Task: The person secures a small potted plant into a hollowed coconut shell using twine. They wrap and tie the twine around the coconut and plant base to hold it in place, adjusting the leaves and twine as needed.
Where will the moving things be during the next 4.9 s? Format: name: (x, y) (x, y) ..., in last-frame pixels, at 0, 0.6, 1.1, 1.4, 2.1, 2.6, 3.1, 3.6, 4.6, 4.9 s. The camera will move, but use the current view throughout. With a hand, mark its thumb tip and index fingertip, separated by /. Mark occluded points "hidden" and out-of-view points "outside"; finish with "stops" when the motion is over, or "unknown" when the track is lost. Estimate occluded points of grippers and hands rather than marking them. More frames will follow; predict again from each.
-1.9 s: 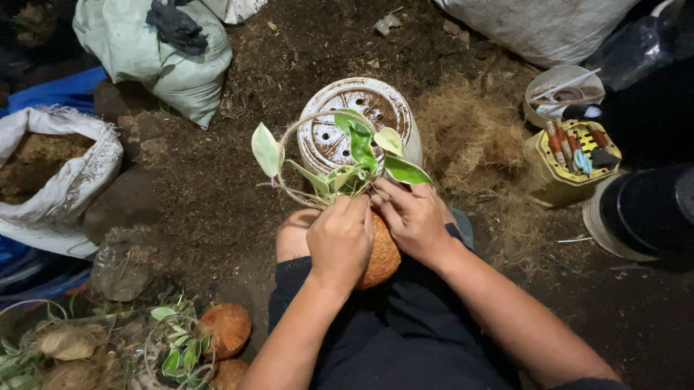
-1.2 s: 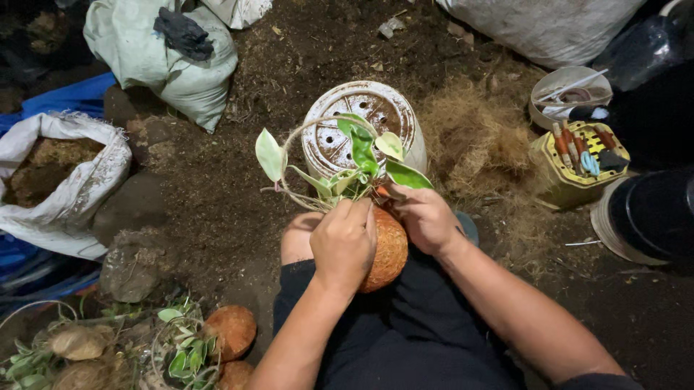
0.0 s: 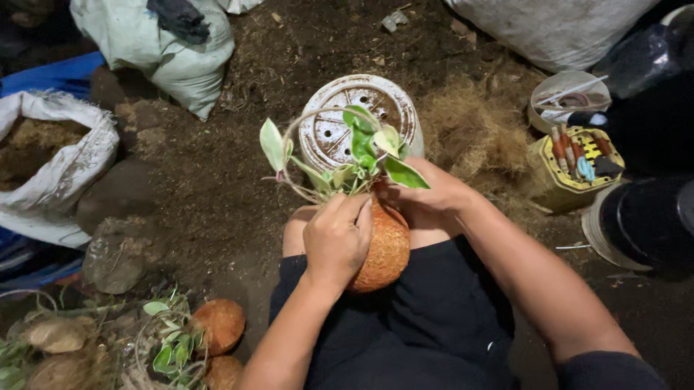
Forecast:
small wooden bobbin with orange thread: hidden hidden hidden hidden (399, 191) (409, 240) (412, 223) (404, 218) (388, 208) (392, 202)
left hand: (368, 204)/(366, 199) (368, 204)/(367, 199) (367, 205)/(365, 202) (366, 203)/(365, 199) (376, 209)/(365, 200) (375, 209)/(370, 203) (376, 211)/(372, 212) (380, 212)/(375, 213) stops
right hand: (394, 193)/(388, 181) (389, 190)/(391, 185) (383, 186)/(386, 195) (384, 187)/(377, 178) (388, 197)/(397, 196) (393, 232)/(387, 217) (390, 217)/(388, 199) (388, 206)/(384, 187) (396, 229)/(381, 181) (397, 214)/(401, 202)

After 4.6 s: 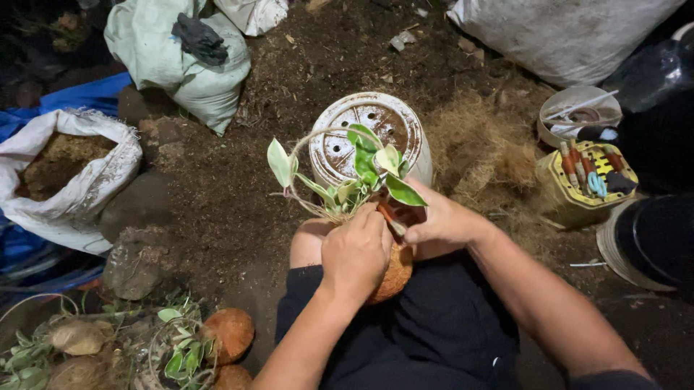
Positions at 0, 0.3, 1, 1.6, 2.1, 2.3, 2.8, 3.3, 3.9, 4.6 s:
orange coconut planter with variegated plant and twine loop: (378, 260) (378, 261) (381, 261) (384, 254) (383, 256) (385, 256) (376, 260) (309, 248) (279, 263) (297, 266)
small wooden bobbin with orange thread: (391, 219) (395, 213) hidden hidden hidden hidden hidden (345, 197) (339, 220) (357, 273)
left hand: (385, 223)/(379, 220) (387, 225)/(380, 225) (389, 224)/(382, 225) (383, 217)/(376, 219) (382, 218)/(377, 221) (385, 217)/(379, 222) (404, 303)/(329, 259) (266, 242)/(265, 220) (266, 271)/(258, 236) (281, 264)/(283, 244)
right hand: (399, 240)/(385, 193) (401, 225)/(404, 214) (410, 194)/(403, 165) (388, 205)/(378, 194) (383, 198)/(378, 196) (372, 185)/(370, 184) (390, 224)/(392, 224) (329, 206)/(340, 209) (315, 226)/(319, 231) (329, 274)/(334, 278)

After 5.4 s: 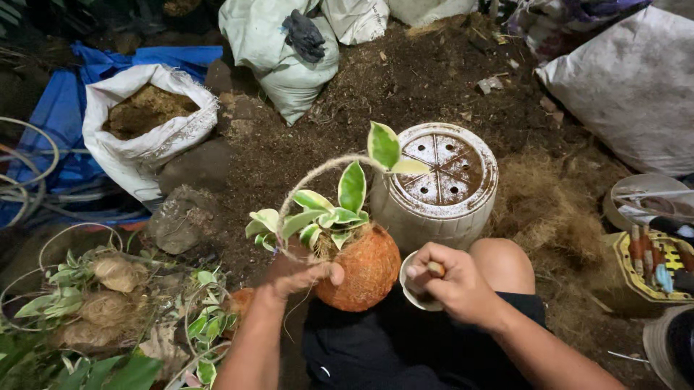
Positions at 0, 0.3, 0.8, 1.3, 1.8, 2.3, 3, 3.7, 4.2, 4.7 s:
orange coconut planter with variegated plant and twine loop: (357, 265) (358, 270) (356, 269) (356, 268) (353, 270) (356, 267) (373, 261) (404, 282) (403, 278) (386, 276)
small wooden bobbin with orange thread: (433, 270) (432, 238) (405, 209) (385, 208) (382, 223) (410, 226) hidden hidden hidden hidden
left hand: (343, 272)/(328, 218) (351, 268)/(344, 225) (350, 262)/(341, 226) (347, 255)/(345, 222) (355, 249)/(360, 219) (359, 249)/(347, 211) (348, 253)/(353, 226) (373, 277)/(383, 236) (380, 275)/(383, 243) (363, 270)/(368, 247)
right hand: (413, 274)/(416, 276) (416, 247)/(419, 247) (407, 206)/(406, 209) (380, 217)/(370, 208) (366, 228)/(366, 201) (414, 227)/(411, 224) (599, 290)/(596, 273) (439, 372)/(442, 354) (425, 355)/(429, 341) (434, 346)/(439, 336)

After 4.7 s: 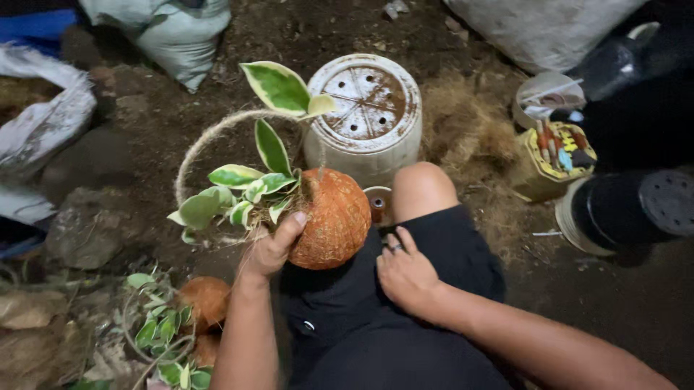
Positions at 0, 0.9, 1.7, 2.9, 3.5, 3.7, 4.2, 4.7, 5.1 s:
orange coconut planter with variegated plant and twine loop: (323, 218) (337, 207) (361, 218) (363, 220) (361, 214) stops
left hand: (298, 217)/(298, 193) (321, 174)/(325, 171) (361, 195)/(353, 187) (375, 203)/(368, 188) (362, 198)/(346, 183) (373, 186)/(365, 170) (364, 184)/(355, 181) (368, 176)/(366, 160) (363, 180)/(359, 164)
right hand: (385, 271)/(388, 261) (683, 117)/(669, 102) (392, 192)/(386, 183) (371, 251)/(368, 240) (447, 169)/(454, 152) (419, 159)/(414, 133) (389, 162)/(378, 143) (389, 171)/(397, 125) (383, 164)/(387, 114)

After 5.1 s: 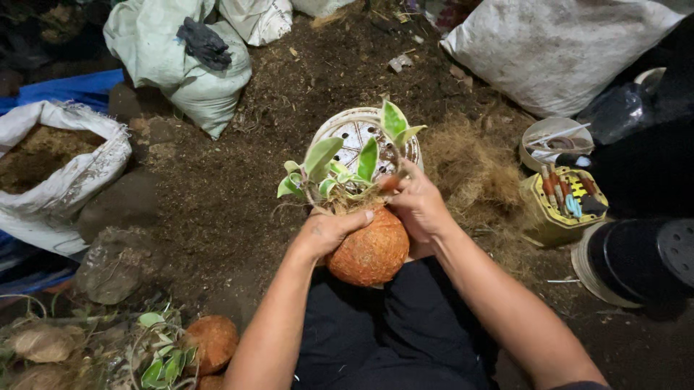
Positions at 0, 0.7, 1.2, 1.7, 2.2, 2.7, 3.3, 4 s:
orange coconut planter with variegated plant and twine loop: (368, 244) (371, 242) (377, 247) (379, 247) (382, 247) (373, 251) (373, 250) (377, 263)
small wooden bobbin with orange thread: (390, 183) (461, 153) (436, 172) (360, 209) (315, 236) (306, 368) (344, 387) (306, 362)
left hand: (369, 215)/(367, 199) (375, 215)/(354, 218) (385, 219)/(384, 219) (377, 218)/(379, 218) (359, 231)/(358, 222) (384, 228)/(369, 229) (378, 232)/(373, 213) (351, 266)/(350, 215)
right hand: (390, 199)/(393, 153) (453, 140)/(440, 141) (426, 191)/(431, 198) (368, 224)/(366, 218) (320, 257)/(318, 248) (318, 367)/(319, 352) (355, 384)/(350, 365) (314, 358)/(312, 345)

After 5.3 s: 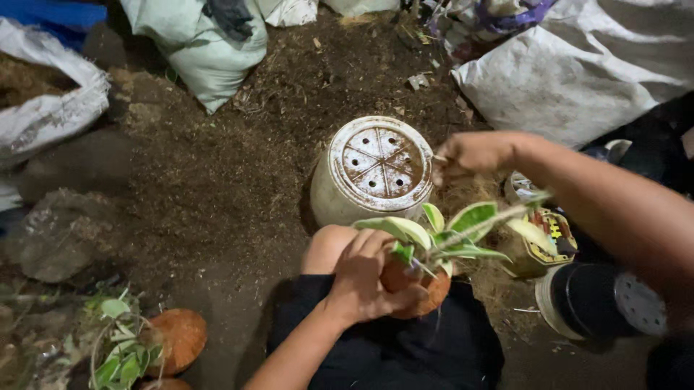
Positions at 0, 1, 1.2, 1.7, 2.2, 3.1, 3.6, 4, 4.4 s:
orange coconut planter with variegated plant and twine loop: (415, 282) (398, 262) (397, 264) (417, 279) (417, 275) (393, 251) (382, 243) (315, 251) (309, 249)
small wooden bobbin with orange thread: (440, 160) (478, 348) (429, 356) hidden hidden hidden hidden (355, 270) (360, 296)
left hand: (417, 299)/(392, 254) (407, 232)/(390, 219) (406, 241)/(385, 227) (417, 285)/(392, 245) (440, 277)/(431, 219) (404, 223)/(401, 204) (367, 201)/(351, 191) (329, 239)/(309, 202) (341, 251)/(324, 207)
right hand: (438, 182)/(440, 187) (479, 347)/(469, 322) (452, 360)/(443, 344) (362, 258)/(360, 250) (379, 206)/(382, 196) (443, 213)/(433, 216) (427, 251)/(426, 242) (352, 273)/(349, 265) (368, 319)/(373, 304)

